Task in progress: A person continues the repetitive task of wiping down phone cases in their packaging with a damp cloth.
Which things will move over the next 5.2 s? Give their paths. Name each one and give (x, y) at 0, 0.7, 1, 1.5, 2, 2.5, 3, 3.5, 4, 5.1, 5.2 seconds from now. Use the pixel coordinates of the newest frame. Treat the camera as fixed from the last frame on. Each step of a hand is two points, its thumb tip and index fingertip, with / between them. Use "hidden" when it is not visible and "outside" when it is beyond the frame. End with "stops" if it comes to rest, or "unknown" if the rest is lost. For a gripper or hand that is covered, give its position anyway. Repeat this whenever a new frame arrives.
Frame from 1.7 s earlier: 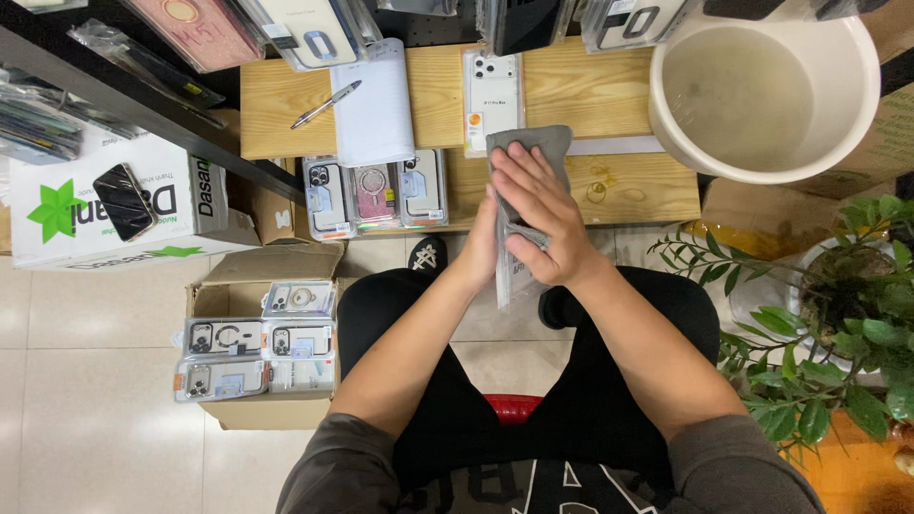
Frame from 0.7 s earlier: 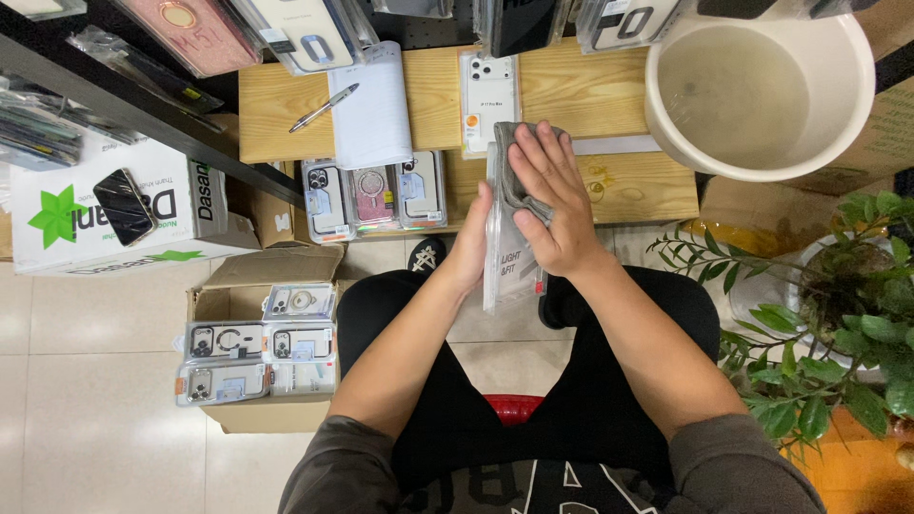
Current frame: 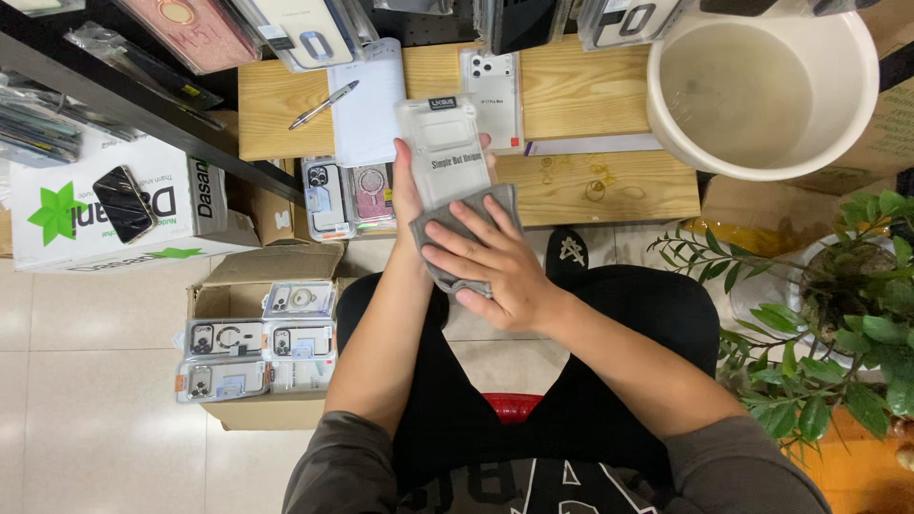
phone case in clear and white box: (451, 178) (452, 180) (513, 230) (477, 186) (422, 174) (424, 172) (428, 176) (434, 177) (428, 179) (418, 154) (414, 150)
gray cloth: (466, 237) (557, 193) (532, 164) (485, 207) (461, 235) (538, 210) (502, 188) (474, 223) (511, 203) (518, 219) (498, 202)
left hand: (396, 146)/(473, 137) (422, 142)/(454, 128) (506, 179)/(524, 155) (431, 158)/(490, 155) (363, 155)/(443, 128) (350, 156)/(393, 141) (365, 170)/(406, 152) (378, 175)/(409, 152) (352, 175)/(391, 153) (395, 151)/(323, 149) (407, 146)/(336, 138)
right hand: (457, 303)/(424, 259) (602, 167)/(563, 154) (508, 236)/(515, 150) (466, 270)/(442, 217) (463, 306)/(424, 270) (546, 226)/(523, 183) (494, 235)/(483, 191) (454, 285)/(443, 238) (511, 223)/(501, 184) (520, 232)/(500, 198) (496, 239)/(483, 203)

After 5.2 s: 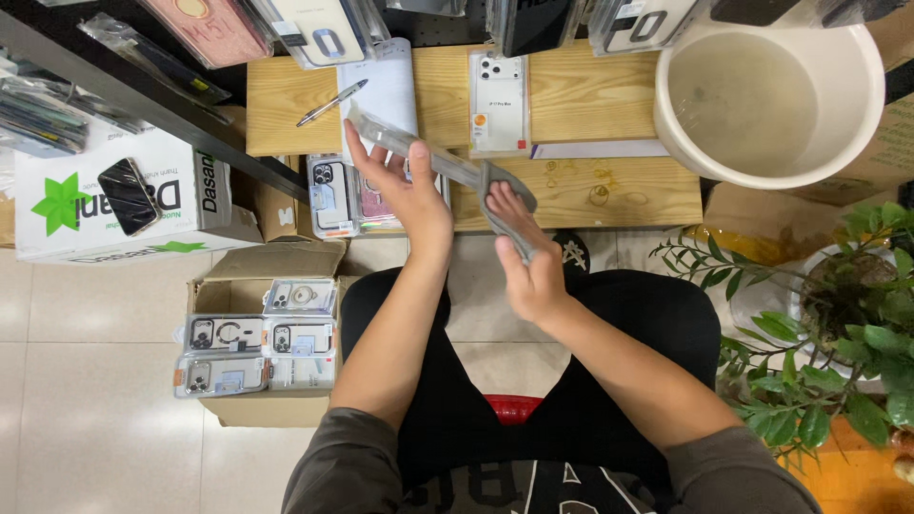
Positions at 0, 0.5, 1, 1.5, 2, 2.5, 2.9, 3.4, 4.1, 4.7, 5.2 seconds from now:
phone case in clear and white box: (421, 150) (491, 152) (525, 192) (481, 167) (491, 161) (511, 171) (532, 197) (538, 196) (529, 184) stops
gray cloth: (504, 204) (511, 208) (555, 185) (522, 213) (503, 216) (525, 208) (550, 189) (583, 179) (573, 188) (567, 184) (569, 179)
left hand: (414, 146)/(343, 136) (488, 166)/(467, 122) (540, 223)/(520, 135) (485, 144)/(446, 116) (493, 167)/(470, 134) (492, 203)/(498, 133) (542, 247)/(530, 154) (547, 256)/(549, 159) (532, 238)/(513, 135) (523, 226)/(514, 140) (531, 230)/(526, 149)
right hand: (501, 241)/(489, 205) (509, 236)/(501, 192) (550, 220)/(546, 172) (527, 246)/(509, 203) (504, 249)/(483, 222) (526, 254)/(503, 214) (554, 229)/(534, 187) (604, 200)/(583, 157) (605, 193)/(596, 167) (589, 183)/(552, 148) (598, 182)/(566, 138)

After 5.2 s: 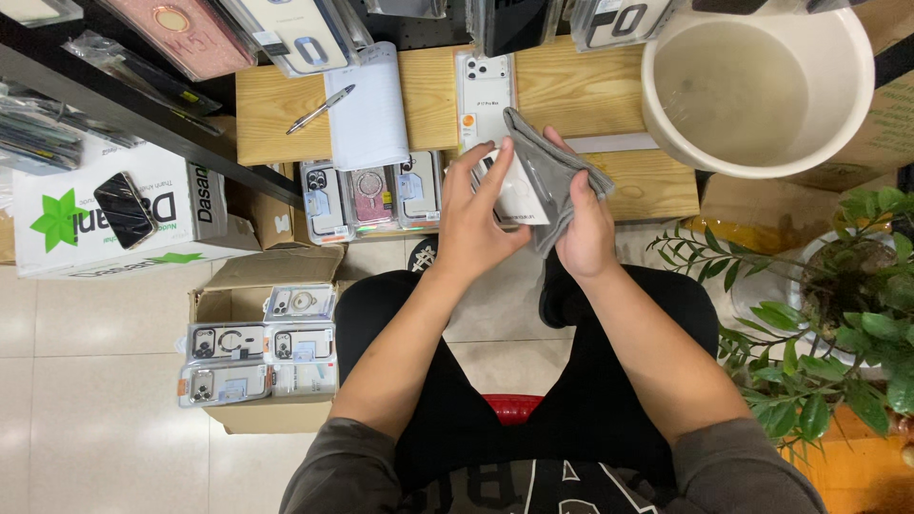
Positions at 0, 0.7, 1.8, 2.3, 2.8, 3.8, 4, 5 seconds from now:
phone case in clear and white box: (518, 186) (502, 175) (470, 166) (460, 160) (489, 172) (481, 169) (506, 186) (467, 166)
gray cloth: (554, 177) (553, 187) (532, 176) (522, 178) (579, 169) (569, 186) (576, 159) (523, 191)
left hand: (521, 229)/(510, 149) (515, 220)/(488, 136) (488, 193)/(463, 134) (481, 194)/(462, 134) (494, 221)/(489, 133) (491, 213)/(475, 127) (508, 238)/(518, 150) (494, 204)/(437, 122)
right hand: (582, 179)/(550, 136) (573, 180)/(540, 151) (542, 194)/(531, 158) (517, 208)/(513, 176) (574, 144)/(593, 151) (601, 163)/(606, 169) (594, 180)/(567, 131) (532, 214)/(505, 189)

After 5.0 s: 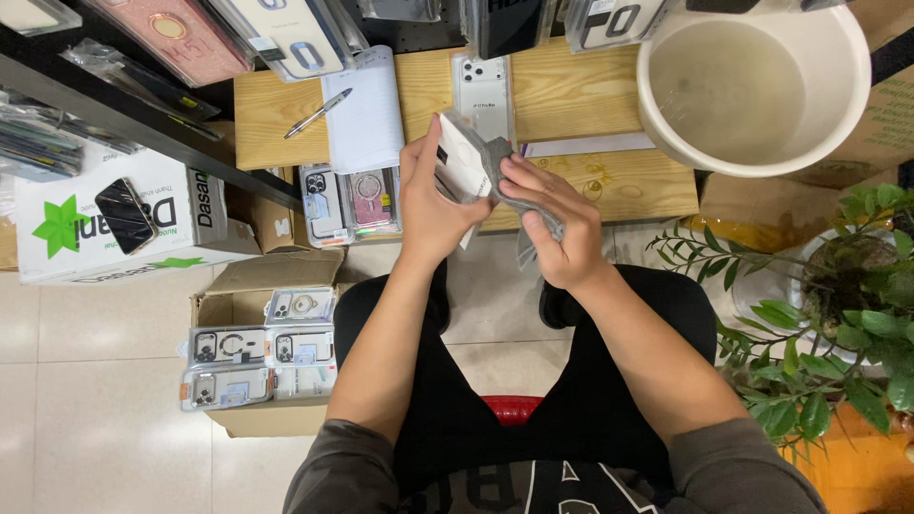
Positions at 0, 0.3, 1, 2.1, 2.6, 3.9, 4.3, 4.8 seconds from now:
phone case in clear and white box: (463, 168) (463, 172) (509, 199) (476, 195) (415, 164) (440, 174) (411, 158) (474, 191)
gray cloth: (517, 193) (543, 203) (541, 173) (537, 179) (513, 225) (518, 227) (526, 224) (536, 198)
left hand: (490, 206)/(433, 125) (490, 205)/(437, 124) (518, 250)/(511, 154) (431, 166)/(445, 150) (361, 155)/(377, 151) (394, 153)/(405, 149) (349, 162)/(362, 147) (425, 167)/(431, 145)
right hand: (526, 216)/(500, 192) (585, 171)/(570, 175) (550, 183)/(526, 161) (536, 196)/(520, 162) (517, 232)/(490, 208) (511, 230)/(491, 197) (535, 194)/(513, 190) (517, 199)/(521, 174)

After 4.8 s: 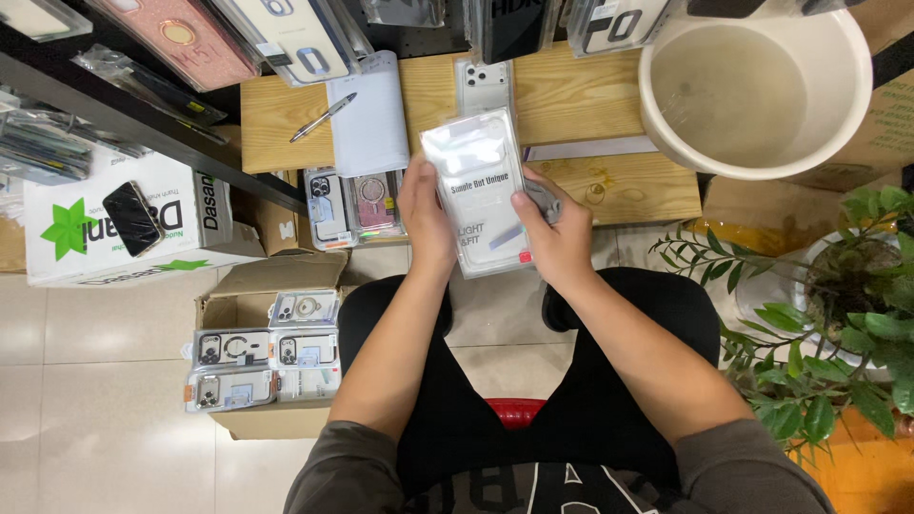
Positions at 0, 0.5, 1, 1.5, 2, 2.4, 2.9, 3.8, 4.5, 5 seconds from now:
phone case in clear and white box: (478, 193) (475, 202) (508, 235) (506, 240) (483, 215) (449, 197) (433, 197) (507, 246) (449, 205) (401, 184)
gray cloth: (540, 200) (509, 216) (541, 178) (516, 193) (485, 222) (474, 246) (518, 231) (502, 186) (469, 208) (474, 228)
left hand: (430, 169)/(436, 147) (473, 176)/(435, 137) (483, 174)/(526, 168) (471, 179)/(514, 177) (421, 157)/(495, 155) (386, 161)/(453, 143) (366, 153)/(410, 136) (464, 189)/(493, 158) (382, 173)/(420, 127) (333, 161)/(372, 127)
right hand: (521, 201)/(525, 176) (507, 215)/(498, 198) (511, 247)/(504, 182) (476, 256)/(471, 191) (457, 287)/(433, 243) (455, 320)/(429, 289) (527, 232)/(504, 203) (485, 236)/(474, 177) (465, 246)/(453, 197) (476, 257)/(456, 229)

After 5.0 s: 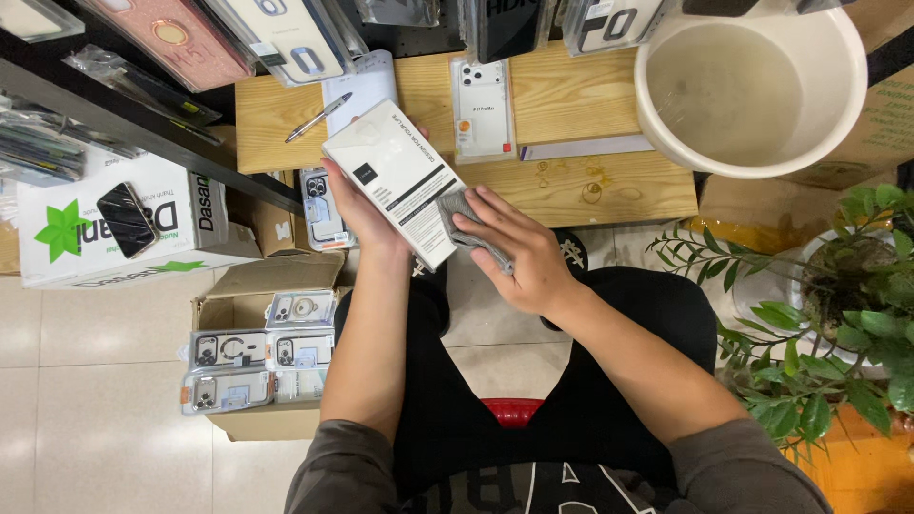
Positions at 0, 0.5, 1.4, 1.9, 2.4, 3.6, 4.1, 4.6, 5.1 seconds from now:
phone case in clear and white box: (398, 184) (444, 198) (441, 188) (408, 193) (472, 212) (399, 179) (434, 159) (443, 166) (449, 168)
gray cloth: (471, 228) (560, 190) (465, 240) (462, 258) (565, 186) (525, 217) (537, 208) (541, 211) (553, 185)
left hand: (330, 161)/(368, 127) (375, 141)/(414, 124) (373, 135)/(427, 123) (342, 157)/(390, 139) (428, 138)/(457, 140) (309, 167)/(347, 158) (387, 166)/(408, 143) (397, 181)/(420, 153) (385, 173)/(421, 147)
right hand: (474, 257)/(454, 229) (594, 191)/(595, 170) (444, 315)/(416, 263) (475, 316)/(436, 282) (599, 181)/(575, 154) (560, 211)/(561, 188) (554, 230)/(524, 177) (571, 216)/(540, 167) (591, 194)/(602, 178)

